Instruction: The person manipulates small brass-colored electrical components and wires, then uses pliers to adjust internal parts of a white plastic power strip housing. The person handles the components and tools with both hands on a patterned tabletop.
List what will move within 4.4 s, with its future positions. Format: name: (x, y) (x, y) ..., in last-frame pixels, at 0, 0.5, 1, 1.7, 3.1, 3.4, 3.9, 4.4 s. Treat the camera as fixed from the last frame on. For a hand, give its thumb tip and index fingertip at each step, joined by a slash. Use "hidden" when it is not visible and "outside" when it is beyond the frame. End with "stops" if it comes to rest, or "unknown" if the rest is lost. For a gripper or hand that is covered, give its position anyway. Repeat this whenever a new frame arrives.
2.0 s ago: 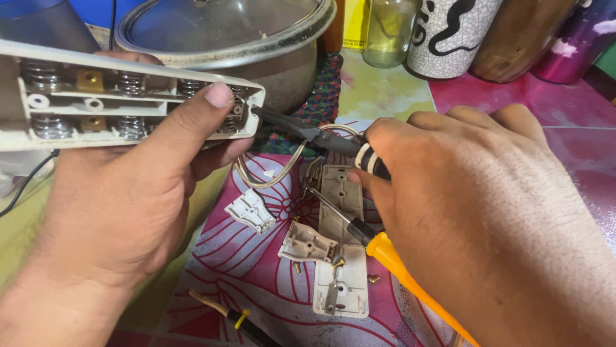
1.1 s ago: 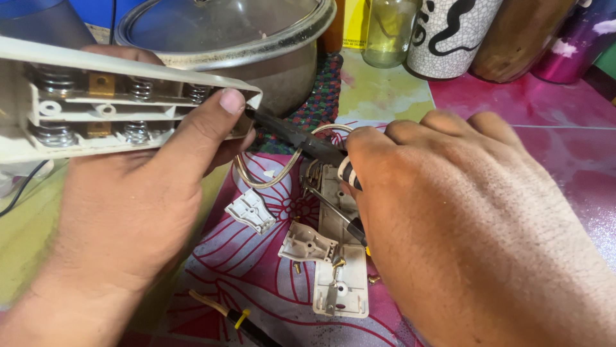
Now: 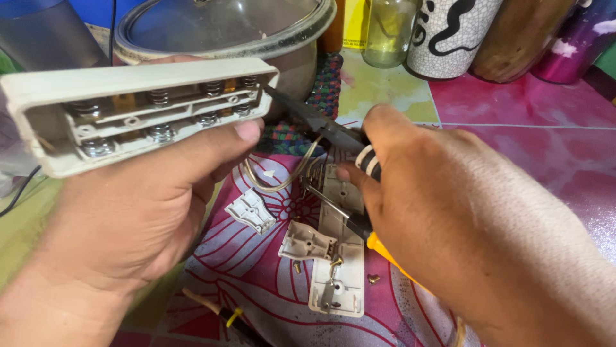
white plastic power strip housing: (146, 111) (153, 105) (154, 101) (160, 96) (137, 103) (165, 98) (250, 123) (269, 116)
black needle-nose pliers: (337, 134) (348, 131) (354, 127) (366, 125) (345, 120) (362, 114) (392, 120) (397, 120)
left hand: (240, 128)/(228, 77) (228, 120)/(226, 76) (222, 115)/(227, 73) (220, 108)/(243, 79) (225, 102)/(203, 66) (261, 142)/(231, 48) (187, 86)/(255, 105) (245, 138)/(269, 109)
right hand: (358, 177)/(394, 174) (362, 180)/(406, 178) (357, 179)/(405, 184) (360, 184)/(403, 204) (353, 175)/(399, 169) (363, 168)/(407, 159) (389, 151)/(430, 151) (390, 156)/(428, 154)

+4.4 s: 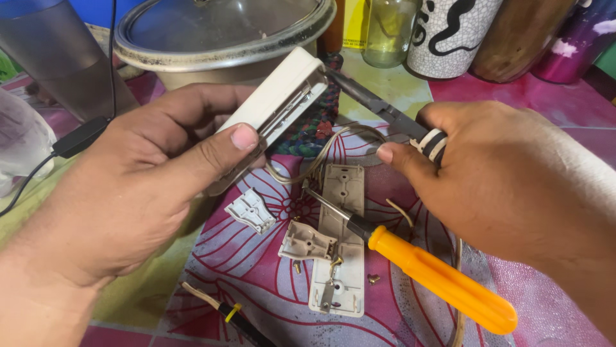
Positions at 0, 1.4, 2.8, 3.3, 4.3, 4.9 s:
white plastic power strip housing: (269, 116) (266, 117) (253, 106) (239, 140) (242, 151) (238, 169)
black needle-nose pliers: (398, 120) (409, 131) (398, 117) (372, 168) (371, 180) (362, 195)
left hand: (245, 137)/(269, 108) (233, 148)/(252, 98) (236, 165)/(248, 81) (228, 178)/(253, 115) (240, 180)/(256, 120) (245, 180)/(266, 136)
right hand: (391, 155)/(429, 153) (386, 195)/(442, 206) (397, 175)/(408, 169) (385, 213)/(415, 219) (391, 236)/(398, 224) (381, 277)/(401, 245)

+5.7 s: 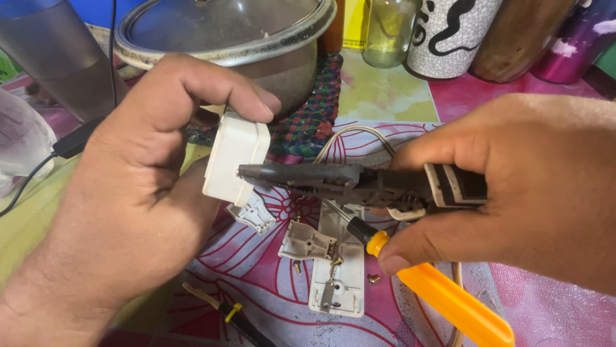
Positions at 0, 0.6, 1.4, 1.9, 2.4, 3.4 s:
white plastic power strip housing: (236, 157) (239, 144) (193, 143) (201, 162) (200, 172) (211, 153)
black needle-nose pliers: (375, 185) (374, 163) (321, 165) (328, 177) (336, 188) (362, 139)
left hand: (242, 160)/(258, 110) (242, 183)/(253, 111) (214, 173)/(241, 128) (205, 191)/(252, 138) (219, 176)/(251, 138) (214, 189)/(245, 117)
right hand: (392, 267)/(407, 237) (385, 237)/(412, 208) (342, 233)/(384, 217) (354, 229)/(395, 238) (372, 235)/(412, 241) (379, 184)/(381, 142)

